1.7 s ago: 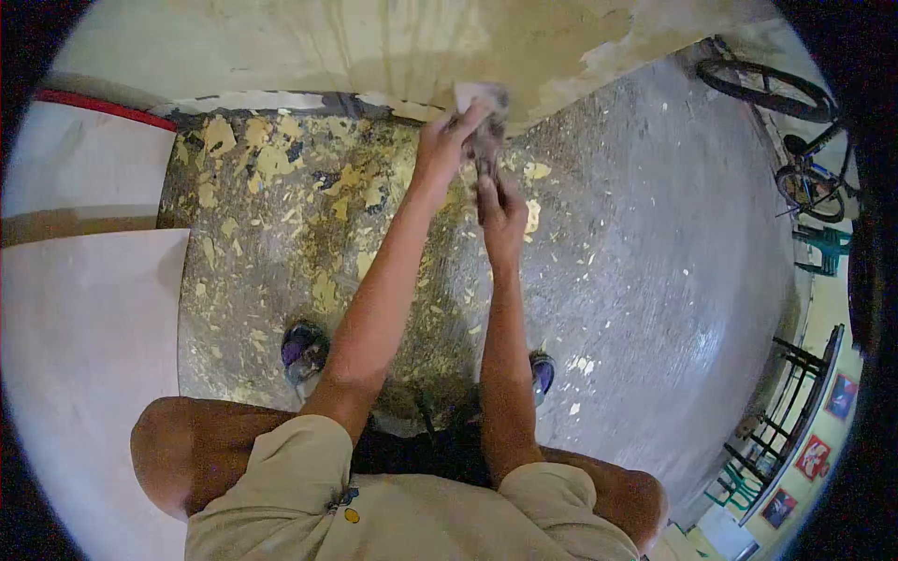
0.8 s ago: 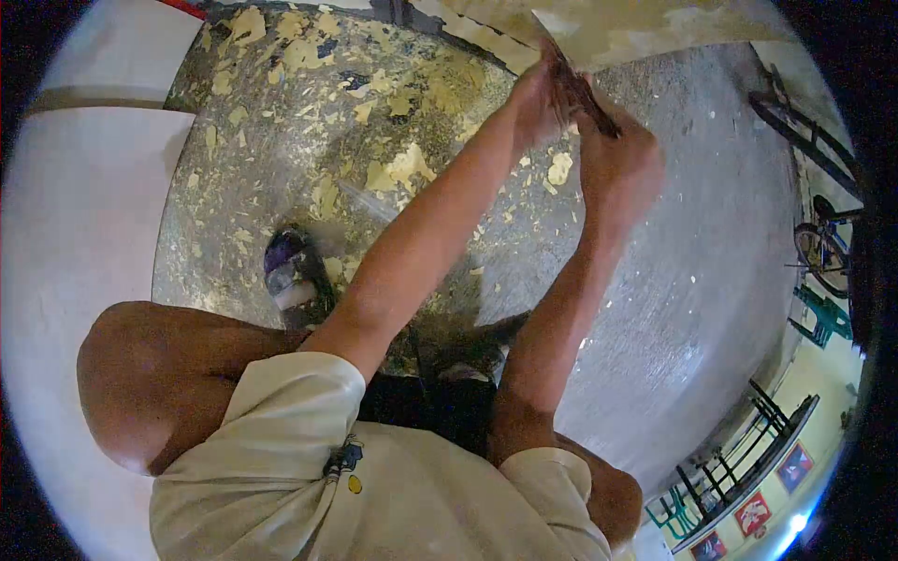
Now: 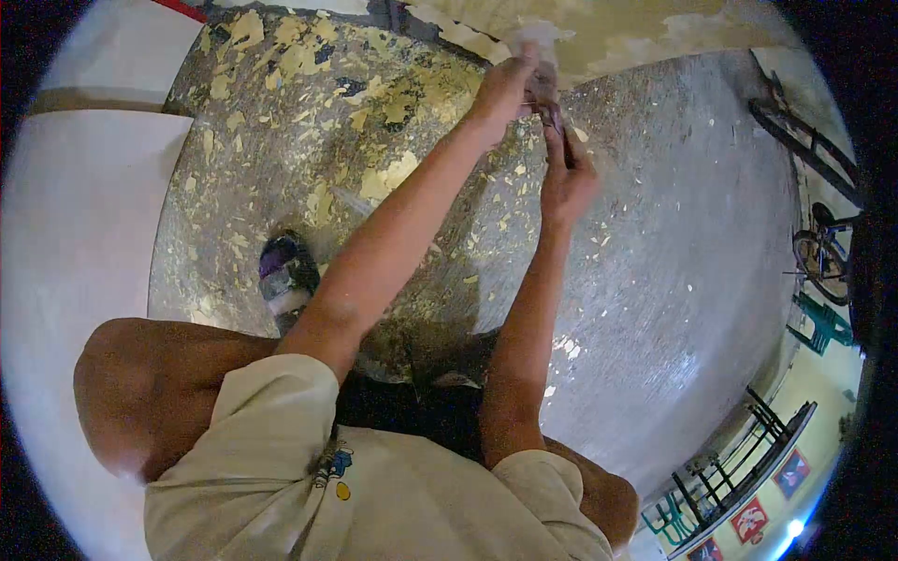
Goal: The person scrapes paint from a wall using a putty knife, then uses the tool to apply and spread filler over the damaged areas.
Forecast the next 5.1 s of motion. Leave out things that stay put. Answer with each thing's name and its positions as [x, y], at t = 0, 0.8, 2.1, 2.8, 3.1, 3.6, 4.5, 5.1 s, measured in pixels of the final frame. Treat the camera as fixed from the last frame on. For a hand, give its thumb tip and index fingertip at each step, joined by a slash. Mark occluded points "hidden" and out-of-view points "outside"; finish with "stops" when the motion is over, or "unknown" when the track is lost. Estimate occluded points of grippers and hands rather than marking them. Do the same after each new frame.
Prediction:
putty knife with dark handle: [546, 95] [541, 83] [533, 80] [523, 75] [527, 76] [528, 79] [481, 104] [553, 102]
left hand: [531, 49]/[550, 73] [530, 40]/[540, 61] [535, 33]/[537, 58] [534, 37]/[519, 49] [547, 36]/[528, 42] [553, 43]/[527, 52] [450, 53]/[472, 61] [528, 64]/[543, 84]
right hand: [546, 136]/[561, 133] [543, 113]/[558, 107] [532, 108]/[534, 99] [512, 103]/[515, 97] [517, 100]/[513, 91] [518, 95]/[511, 87] [506, 145]/[515, 132] [570, 150]/[583, 133]

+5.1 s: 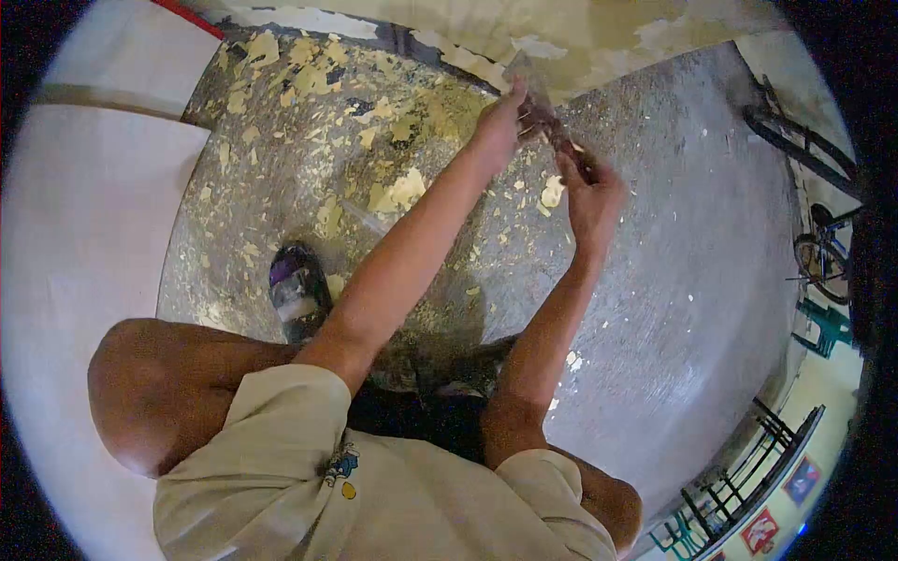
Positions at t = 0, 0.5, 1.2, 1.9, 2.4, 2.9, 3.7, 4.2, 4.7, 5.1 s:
putty knife with dark handle: [544, 116] [549, 105] [542, 97] [540, 98] [530, 95] [519, 99] [510, 100] [511, 104] [496, 108] [506, 120]
left hand: [521, 82]/[535, 100] [523, 78]/[543, 84] [510, 65]/[536, 78] [516, 75]/[535, 83] [511, 59]/[522, 72] [513, 59]/[518, 70] [511, 56]/[509, 66] [504, 64]/[503, 72] [490, 63]/[493, 73] [477, 64]/[480, 70]
right hand: [561, 160]/[573, 144] [565, 134]/[580, 126] [564, 130]/[574, 116] [551, 120]/[563, 112] [537, 137]/[547, 139] [514, 142]/[519, 142] [502, 135]/[500, 138] [501, 134]/[501, 138] [493, 149]/[488, 152] [514, 162]/[511, 161]

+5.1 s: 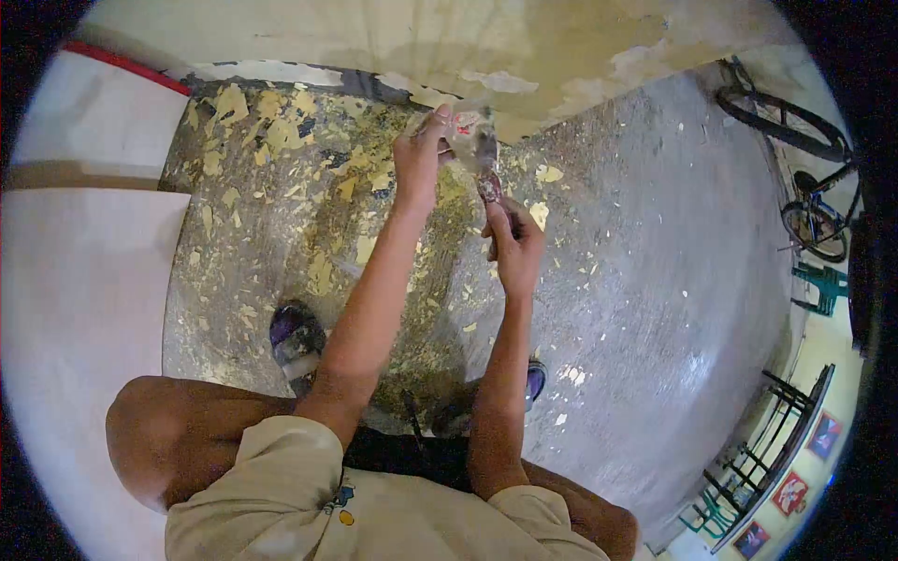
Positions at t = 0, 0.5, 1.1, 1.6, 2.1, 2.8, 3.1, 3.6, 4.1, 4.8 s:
putty knife with dark handle: [483, 165] [472, 150] [442, 172] [456, 161] [439, 130] [406, 112] [392, 107] [368, 107] [387, 108] [350, 110]
left hand: [447, 112]/[451, 113] [440, 95]/[440, 96] [400, 126]/[414, 132] [418, 172]/[393, 153] [443, 115]/[424, 99] [412, 111]/[410, 96] [402, 103]/[398, 94] [368, 106]/[376, 105] [394, 109]/[393, 101] [362, 117]/[364, 109]
right hand: [495, 208]/[492, 204] [493, 199]/[495, 188] [461, 213]/[475, 209] [482, 198]/[493, 177] [463, 161]/[466, 141] [436, 140]/[441, 135] [417, 138]/[417, 128] [366, 134]/[372, 119] [392, 133]/[399, 119] [344, 144]/[349, 126]

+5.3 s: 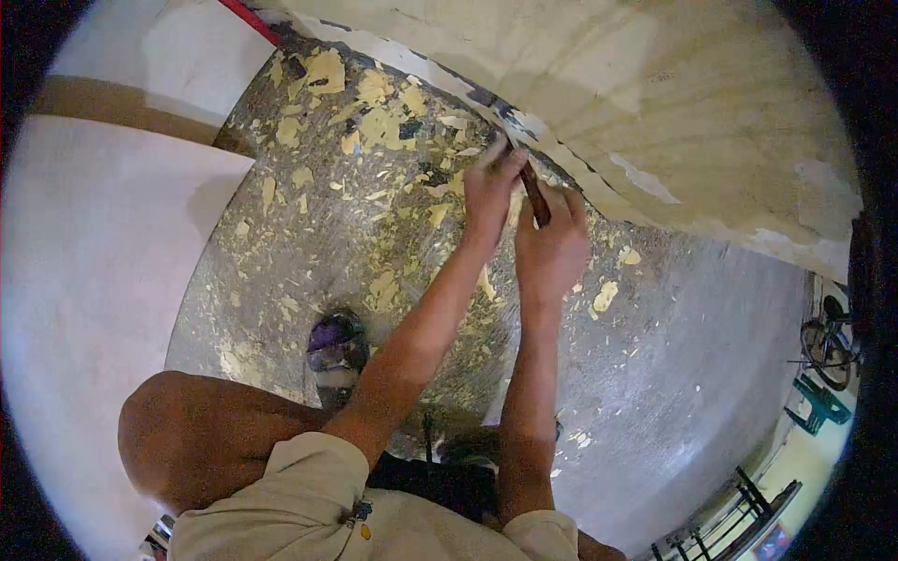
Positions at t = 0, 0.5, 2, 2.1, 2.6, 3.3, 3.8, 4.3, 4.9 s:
putty knife with dark handle: [521, 163] [449, 117] [530, 176] [534, 178] [423, 136] [415, 110] [403, 89] [391, 77] [408, 98]
left hand: [520, 150]/[522, 140] [464, 137]/[444, 125] [540, 168]/[508, 134] [541, 174]/[512, 149] [423, 146]/[428, 145] [424, 108]/[416, 101] [409, 89]/[400, 80] [406, 84]/[403, 67] [427, 102]/[421, 95]
right hand: [537, 201]/[545, 185] [427, 146]/[435, 132] [546, 220]/[554, 209] [547, 223]/[558, 211] [467, 224]/[476, 211] [491, 243]/[506, 234] stops

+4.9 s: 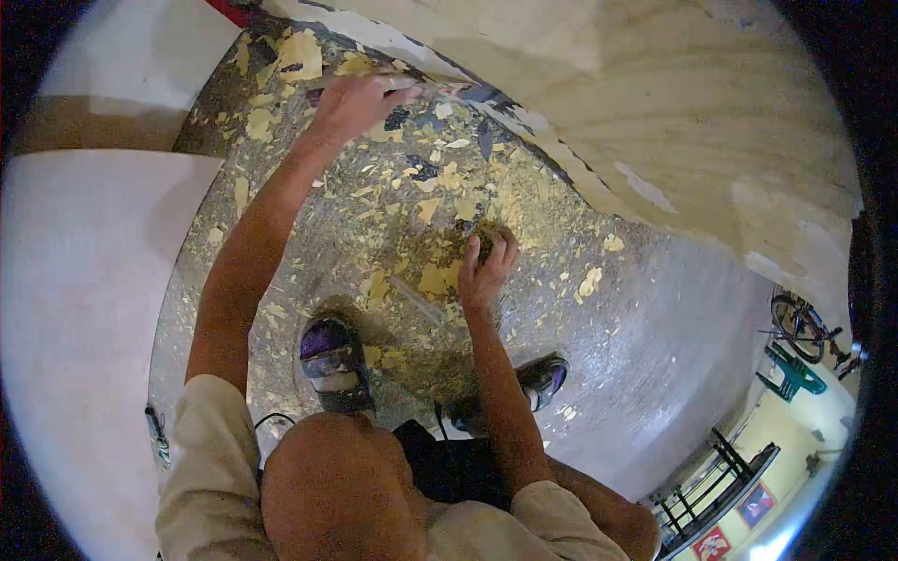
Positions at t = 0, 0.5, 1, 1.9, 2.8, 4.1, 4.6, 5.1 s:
putty knife with dark handle: [398, 88] [429, 102] [465, 164] [518, 157] [511, 155] [531, 170] [540, 170] [527, 158]
left hand: [421, 94]/[410, 84] [440, 106]/[425, 92] [462, 158]/[471, 172] [527, 163]/[505, 122] [527, 179]/[509, 120] [524, 132]/[529, 146] [525, 121]/[533, 138] [503, 110]/[523, 123]
right hand: [479, 238]/[495, 230] [476, 237]/[488, 230] [480, 237]/[490, 227] [524, 192]/[532, 174] [515, 194]/[520, 177] [530, 199]/[540, 188] [541, 189]/[554, 180] [532, 185]/[543, 174]

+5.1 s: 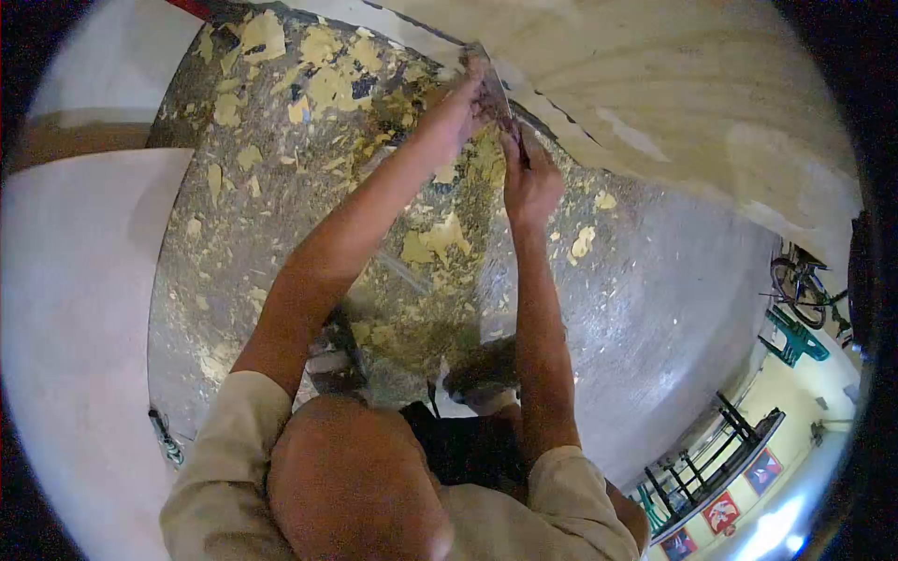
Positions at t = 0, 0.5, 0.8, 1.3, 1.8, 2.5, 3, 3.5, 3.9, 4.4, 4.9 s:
putty knife with dark handle: [502, 112] [507, 117] [506, 120] [507, 122] [479, 115] [489, 112] [506, 122] [467, 76] [483, 130] [440, 107] [437, 93]
left hand: [473, 65]/[497, 77] [482, 65]/[498, 87] [486, 71]/[501, 94] [487, 74]/[494, 91] [473, 71]/[468, 72] [474, 62]/[479, 73] [487, 71]/[501, 85] [461, 36]/[470, 47] [466, 89]/[476, 103] [410, 155]/[393, 119] [406, 115]/[392, 94]
right hand: [510, 139]/[521, 128] [510, 142]/[523, 133] [514, 143]/[526, 133] [514, 148]/[523, 139] [477, 146]/[483, 134] [495, 142]/[506, 131] [510, 157]/[526, 140] [495, 114]/[511, 90] [478, 169]/[494, 162] [453, 113]/[431, 106] [476, 83]/[466, 79]

